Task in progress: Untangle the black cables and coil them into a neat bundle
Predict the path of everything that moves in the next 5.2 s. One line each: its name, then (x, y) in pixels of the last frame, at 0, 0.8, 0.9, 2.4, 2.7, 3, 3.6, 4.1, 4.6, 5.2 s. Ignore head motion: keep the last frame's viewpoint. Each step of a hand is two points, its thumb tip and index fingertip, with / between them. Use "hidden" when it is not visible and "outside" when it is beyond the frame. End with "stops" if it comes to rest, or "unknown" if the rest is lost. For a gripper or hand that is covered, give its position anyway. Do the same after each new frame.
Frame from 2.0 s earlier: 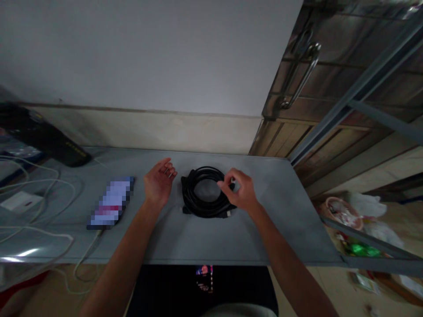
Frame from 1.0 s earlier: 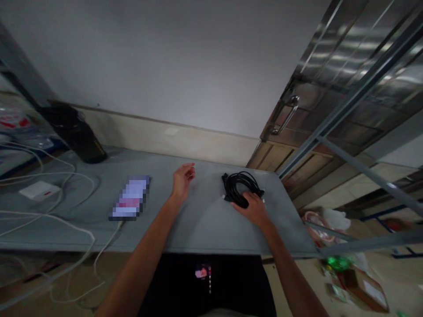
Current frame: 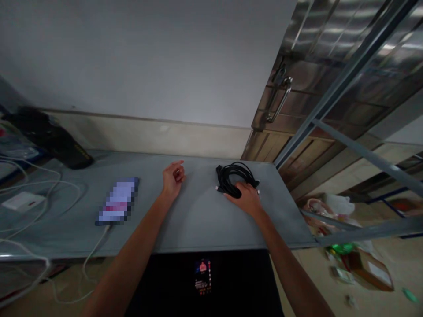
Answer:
bundle of coiled black cables: (237, 179) (237, 180) (237, 180) (248, 184) stops
black HDMI cable: hidden hidden hidden (258, 166) (240, 167) (229, 168) (203, 170) (194, 178) (201, 169) (192, 168)
left hand: (182, 164)/(183, 163) (186, 164)/(187, 163) (186, 163)/(186, 162) (181, 163)/(180, 162) (187, 164)/(189, 165) (197, 167)/(200, 168) (197, 169)/(200, 167) (186, 167)/(189, 168) (191, 170)/(197, 166) (180, 164)/(181, 156)
right hand: (226, 194)/(233, 192) (225, 194)/(233, 191) (225, 194)/(233, 190) (259, 164)/(258, 174) unknown

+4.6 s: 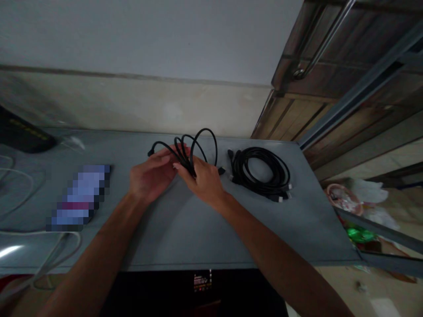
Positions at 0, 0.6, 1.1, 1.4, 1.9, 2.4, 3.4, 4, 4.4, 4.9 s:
black HDMI cable: (190, 153) (173, 152) (193, 148) (210, 137) (255, 140) (239, 143) (181, 159) (181, 167) (181, 174) (182, 174)
left hand: (170, 156)/(182, 149) (156, 145)/(154, 132) (148, 146)/(154, 131) (145, 148)/(151, 134) (142, 152)/(144, 137) (147, 153)/(153, 138) (160, 144)/(176, 140) (173, 147)/(182, 154) (183, 161)/(185, 153) (180, 157)/(180, 148)
right hand: (173, 167)/(179, 157) (186, 158)/(190, 160) (257, 128)/(248, 131) (318, 120)/(300, 119) outside outside (165, 180)/(166, 168) (171, 181)/(183, 189) (173, 189)/(190, 194) (192, 159)/(194, 149)

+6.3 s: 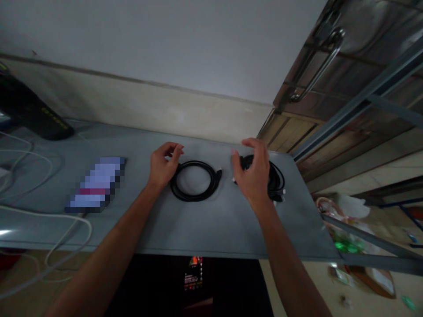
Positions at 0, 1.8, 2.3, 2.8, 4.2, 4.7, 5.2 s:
black HDMI cable: hidden (190, 98) (183, 113) (166, 145) (216, 128) (223, 127) (209, 131)
left hand: (183, 146)/(184, 151) (189, 151)/(185, 145) (173, 141)/(174, 133) (163, 137)/(171, 137) (150, 142)/(160, 135) (149, 142)/(159, 135) (152, 138)/(166, 136)
right hand: (235, 153)/(242, 144) (201, 64)/(200, 79) (191, 93)/(198, 107) (172, 147)/(167, 151) unknown

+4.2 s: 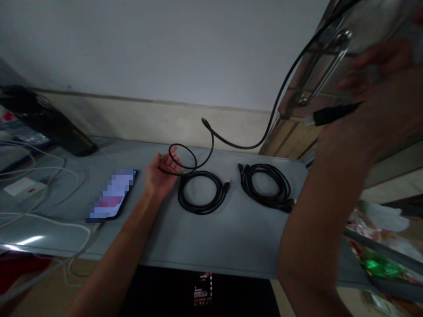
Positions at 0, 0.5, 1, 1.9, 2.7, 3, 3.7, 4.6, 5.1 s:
black HDMI cable: (221, 138) (228, 136) (213, 144) (184, 158) (162, 147) (177, 153) (199, 192) stops
left hand: (159, 154)/(168, 148) (159, 155)/(167, 147) (161, 151)/(173, 149) (161, 149)/(173, 145) (126, 143)/(140, 145) (155, 144)/(169, 146) (199, 177)/(199, 170) (200, 179)/(202, 169) (202, 172)/(203, 168)

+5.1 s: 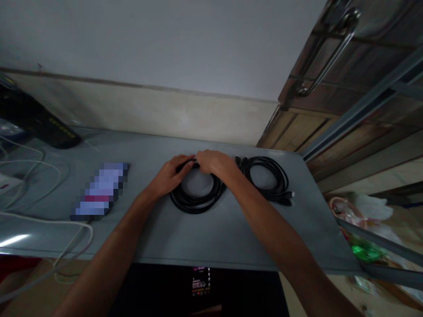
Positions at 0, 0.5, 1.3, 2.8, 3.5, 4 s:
black HDMI cable: (196, 185) (194, 186) (194, 184) (199, 194) stops
black HDMI cable: hidden hidden hidden (294, 170) (223, 115) (176, 147)
left hand: (197, 165)/(199, 161) (194, 164)/(199, 162) (190, 160)/(190, 160) (198, 168)/(202, 169) (187, 158)/(187, 146) (164, 141)/(173, 147)

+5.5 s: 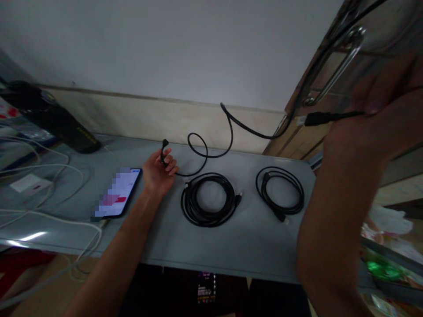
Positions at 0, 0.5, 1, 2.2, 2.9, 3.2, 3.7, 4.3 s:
black HDMI cable: (231, 130) (230, 131) (186, 158) (169, 152) (192, 162) (209, 190) (210, 195) (211, 197)
left hand: (162, 150)/(167, 151) (170, 153)/(175, 151) (171, 149)/(179, 148) (145, 150)/(149, 154) (177, 150)/(182, 153) (198, 185)/(202, 181) (198, 178)/(205, 176) (203, 175)/(205, 169)

